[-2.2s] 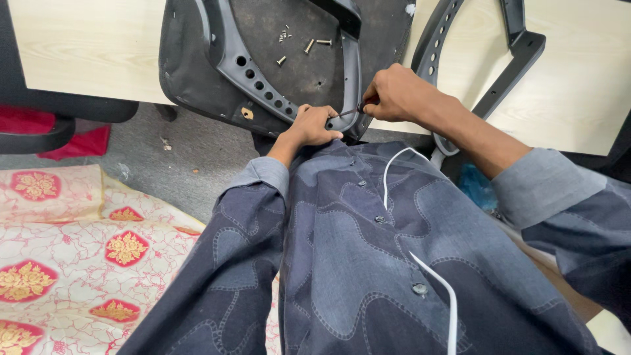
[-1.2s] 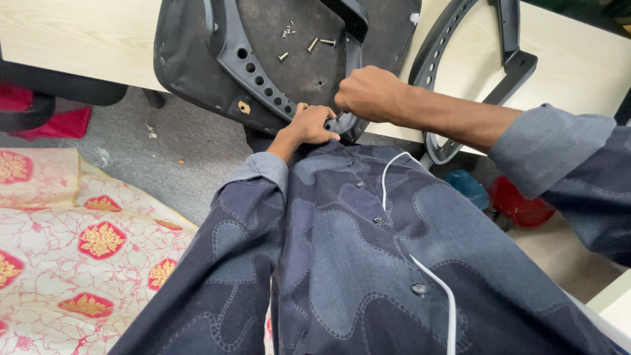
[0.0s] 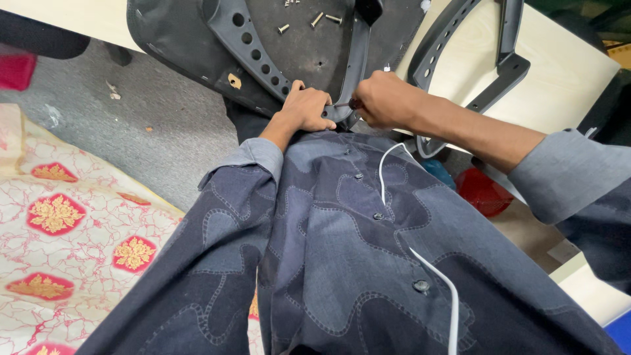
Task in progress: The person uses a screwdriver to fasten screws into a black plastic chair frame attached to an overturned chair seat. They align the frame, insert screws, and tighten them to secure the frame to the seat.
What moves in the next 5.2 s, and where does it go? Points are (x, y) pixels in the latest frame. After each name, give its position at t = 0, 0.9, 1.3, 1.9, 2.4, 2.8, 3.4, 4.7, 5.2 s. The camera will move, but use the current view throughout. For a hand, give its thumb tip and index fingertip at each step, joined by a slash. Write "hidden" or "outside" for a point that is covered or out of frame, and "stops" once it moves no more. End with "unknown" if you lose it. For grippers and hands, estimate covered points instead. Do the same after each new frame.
right hand: (362, 110)/(364, 107) (369, 110)/(359, 107) (354, 117)/(354, 98) (368, 109)/(356, 105) (358, 109)/(357, 99) (367, 111)/(347, 107) (356, 111)/(350, 107) (359, 105)/(363, 92) (374, 118)/(345, 108)

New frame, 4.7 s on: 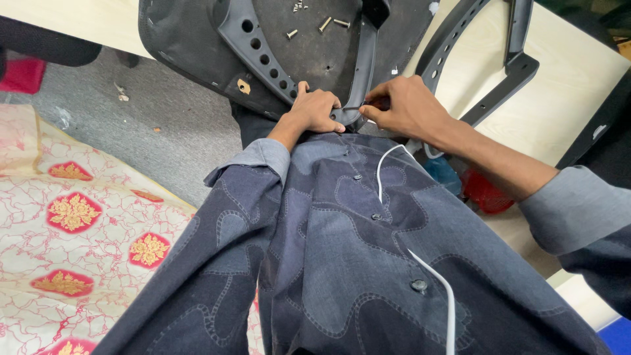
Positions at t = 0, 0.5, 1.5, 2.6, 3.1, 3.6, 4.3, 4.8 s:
screwdriver with dark red handle: (369, 106) (362, 110) (367, 110) (351, 97) (344, 95) (336, 107) (350, 112) (360, 111)
left hand: (341, 133)/(335, 110) (341, 131)/(336, 108) (341, 131)/(337, 108) (326, 120)/(324, 98) (320, 124)/(319, 103) (320, 130)/(318, 105) (325, 130)/(323, 107) (325, 131)/(323, 112)
right hand: (367, 109)/(371, 97) (382, 123)/(353, 113) (364, 118)/(370, 101) (356, 101)/(353, 92) (339, 99)/(345, 94) (344, 111)/(336, 102) (354, 119)/(352, 105) (355, 101)/(364, 117)

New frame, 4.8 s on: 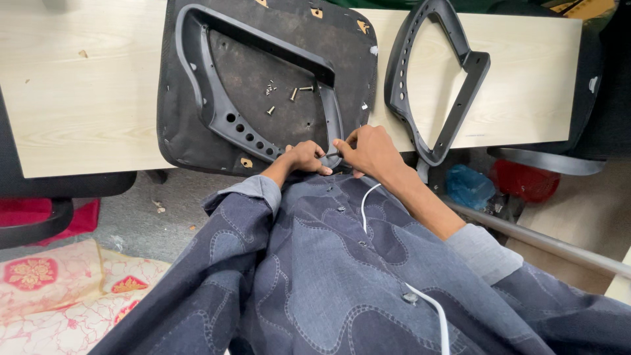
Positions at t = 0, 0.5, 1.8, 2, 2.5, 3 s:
right hand: (336, 144)/(351, 153) (354, 155)/(350, 145) (355, 146)/(362, 144) (356, 151)/(355, 141) (348, 150)/(358, 138) (363, 157)/(358, 140)

